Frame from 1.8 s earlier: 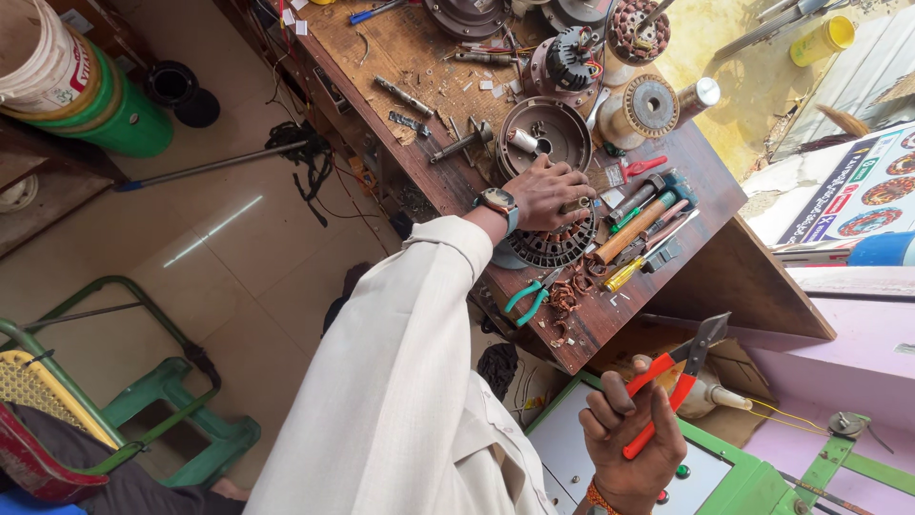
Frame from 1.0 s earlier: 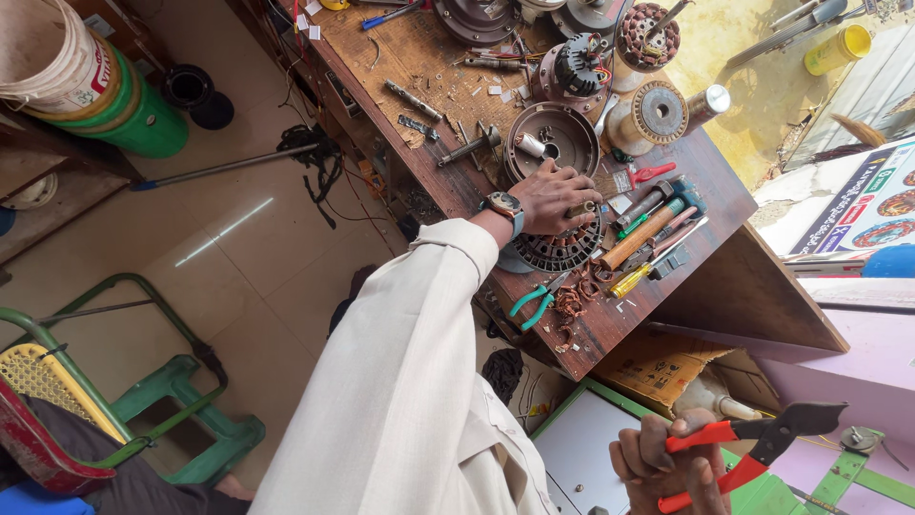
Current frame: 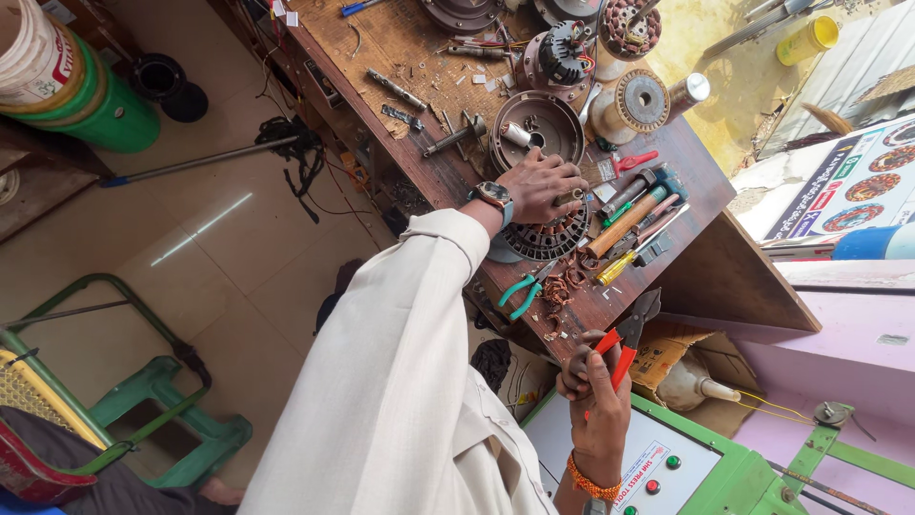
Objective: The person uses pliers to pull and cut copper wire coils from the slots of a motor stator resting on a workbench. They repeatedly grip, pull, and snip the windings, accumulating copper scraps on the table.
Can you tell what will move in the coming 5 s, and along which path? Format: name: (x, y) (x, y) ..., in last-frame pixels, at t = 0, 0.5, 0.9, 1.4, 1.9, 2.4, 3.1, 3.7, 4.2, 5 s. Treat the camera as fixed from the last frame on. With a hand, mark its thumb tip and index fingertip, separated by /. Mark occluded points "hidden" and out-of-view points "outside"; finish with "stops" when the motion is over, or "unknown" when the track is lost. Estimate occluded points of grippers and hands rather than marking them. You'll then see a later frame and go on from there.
red-handled cutting pliers: (623, 343) (625, 350) (630, 350) (642, 362) (679, 369) outside (563, 342) (584, 344) (569, 336) (594, 325)
right hand: (594, 354)/(587, 339) (594, 361)/(586, 344) (599, 363)/(590, 349) (609, 371)/(601, 355) (653, 379)/(640, 363) outside/(855, 484) (549, 352)/(551, 349) (563, 358)/(560, 350) (559, 337)/(554, 321) (593, 333)/(574, 337)

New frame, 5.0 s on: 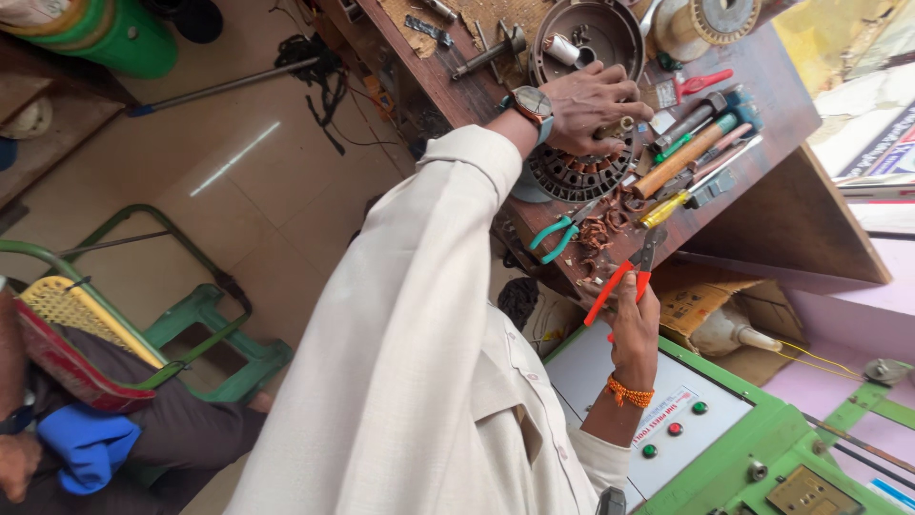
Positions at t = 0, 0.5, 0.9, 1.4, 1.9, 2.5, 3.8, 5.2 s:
red-handled cutting pliers: (635, 269) (720, 266) (674, 229) (642, 199) (667, 230) (614, 220) (564, 211) (587, 205)
motor stator with copper coils and shaft: (583, 152) (592, 137) (594, 137) (592, 132) (577, 136) (577, 136) (587, 140) (588, 132)
left hand: (623, 152)/(652, 115) (585, 123)/(573, 71) (592, 108)/(588, 69) (604, 98)/(594, 56) (635, 225)/(640, 234) (593, 205)/(568, 245) (627, 93)/(624, 70) (533, 277)/(535, 275)
right hand: (632, 277)/(611, 280) (683, 285)/(748, 229) (657, 224)/(684, 201) (620, 214)/(654, 176) (675, 260)/(651, 234) (624, 245)/(631, 220) (569, 225)/(590, 212) (603, 220)/(574, 215)

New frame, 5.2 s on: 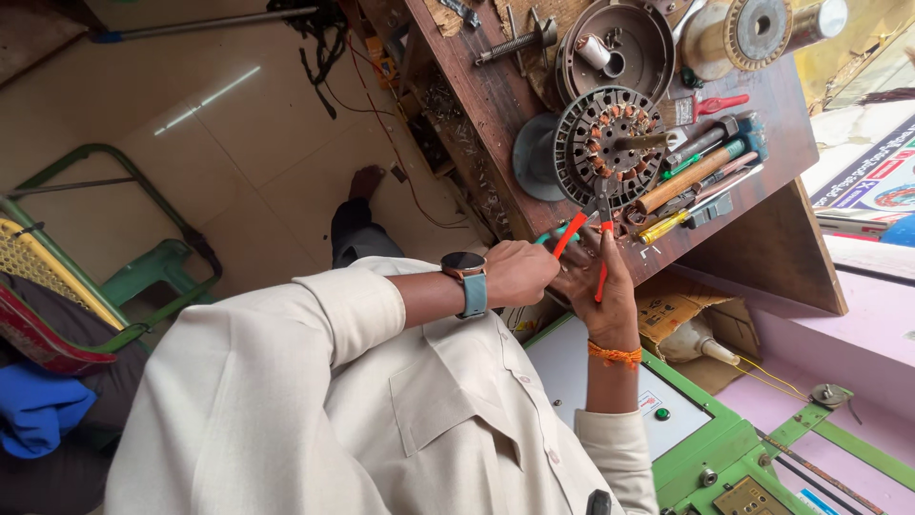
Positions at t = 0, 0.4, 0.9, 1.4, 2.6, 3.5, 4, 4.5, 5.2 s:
red-handled cutting pliers: (595, 219) (594, 220) (593, 231) (594, 242) (669, 250) (597, 226) (604, 231) (580, 236) (586, 223)
motor stator with copper coils and shaft: (610, 146) (610, 146) (601, 176) (602, 170) (603, 156) (600, 151) (605, 156) stops
left hand: (531, 282)/(532, 280) (628, 188)/(688, 95) (662, 188)/(664, 152) (642, 177)/(663, 160) (643, 258)/(636, 291) (592, 99)/(581, 84) (551, 155)/(523, 147) (700, 84)/(668, 87) (666, 128)/(649, 115)
right hand: (610, 237)/(580, 226) (589, 240)/(562, 238) (569, 260)/(558, 255) (574, 264)/(574, 267) (666, 271)/(676, 241) (619, 248)/(614, 230) (622, 248)/(613, 230) (599, 253)/(593, 237) (586, 238)/(621, 221)

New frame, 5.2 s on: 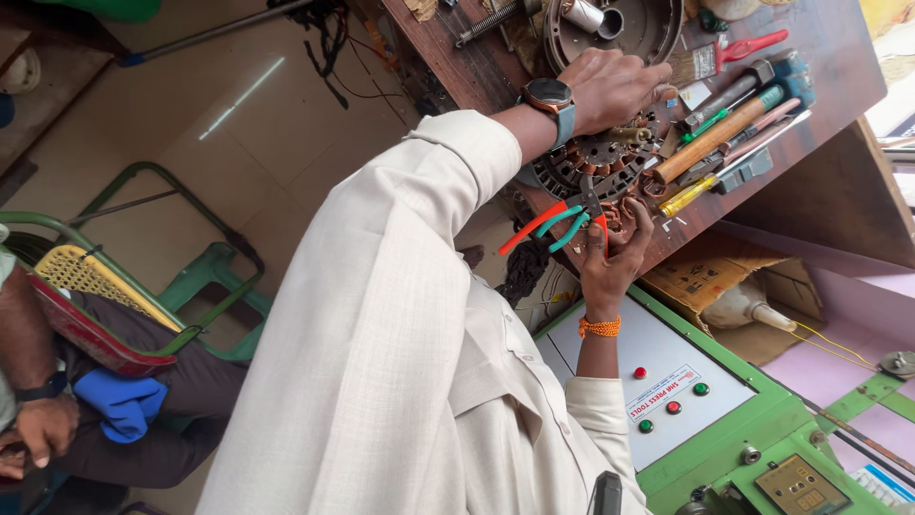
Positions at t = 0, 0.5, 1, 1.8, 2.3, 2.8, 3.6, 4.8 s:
red-handled cutting pliers: (585, 209) (585, 204) (607, 201) (599, 201) (646, 232) outside outside outside
motor stator with copper coils and shaft: (603, 137) (601, 132) (601, 132) (601, 132) (598, 124) (576, 105) (576, 105) hidden
left hand: (675, 90)/(657, 74) (686, 80)/(658, 39) (533, 261)/(533, 262) (686, 131)/(681, 55) (671, 137)/(686, 69) (294, 90)/(291, 102) (268, 67)/(275, 90) (56, 147)/(103, 160)
right hand: (592, 221)/(629, 199) (612, 222)/(599, 208) (609, 236)/(618, 200) (570, 229)/(566, 228) (605, 245)/(603, 226) (453, 4)/outside (33, 223)/(70, 276) outside

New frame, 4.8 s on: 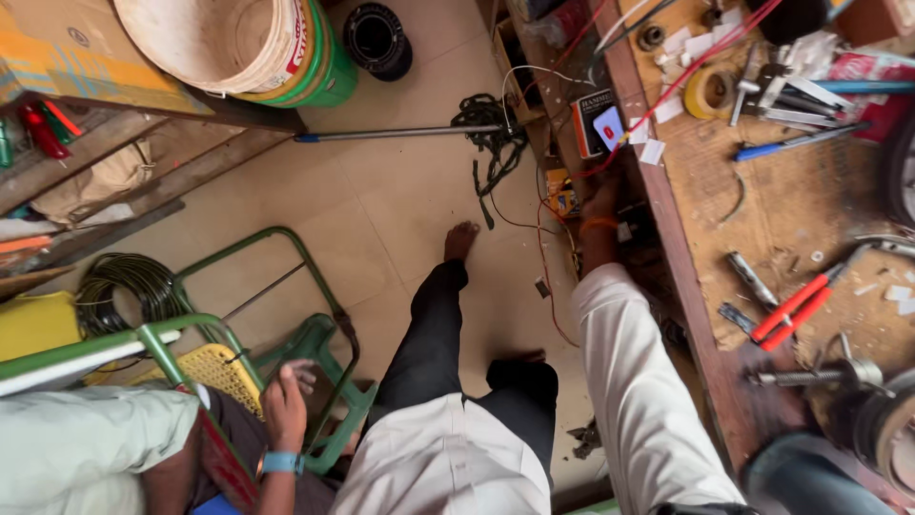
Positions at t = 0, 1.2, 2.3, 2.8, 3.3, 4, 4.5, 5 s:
left hand: (288, 348)/(316, 349) outside outside outside outside outside (715, 444)/(700, 449) outside
right hand: (601, 140)/(589, 133) outside outside outside outside outside outside outside

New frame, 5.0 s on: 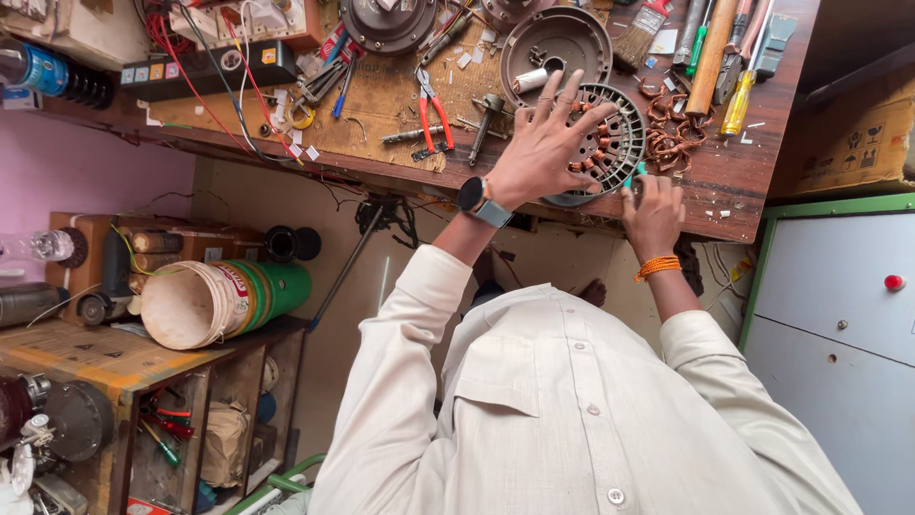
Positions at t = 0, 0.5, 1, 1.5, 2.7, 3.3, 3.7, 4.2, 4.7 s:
teal-handled long-nose pliers: (635, 175) (639, 159) (690, 191) (655, 191) (657, 218) (670, 221) (710, 233) (722, 182) (663, 206)
motor stator with copper coils and shaft: (590, 139) (591, 139) (594, 144) (596, 146) (608, 154) (621, 156) (618, 146) (604, 149) (607, 145)
left hand: (589, 187)/(608, 108) (568, 186)/(628, 99) (603, 176)/(639, 74) (608, 85)/(600, 83) (641, 86)/(625, 85) (645, 82)/(623, 89) (638, 71)/(618, 80) (623, 92)/(612, 86) (595, 87)/(588, 90)
right hand: (624, 185)/(641, 172) (631, 170)/(645, 135) (693, 196)/(700, 172) (659, 204)/(658, 180) (648, 231)/(649, 236) (658, 230)/(665, 224) (689, 238)/(701, 239) (725, 171)/(734, 155) (666, 211)/(666, 181)

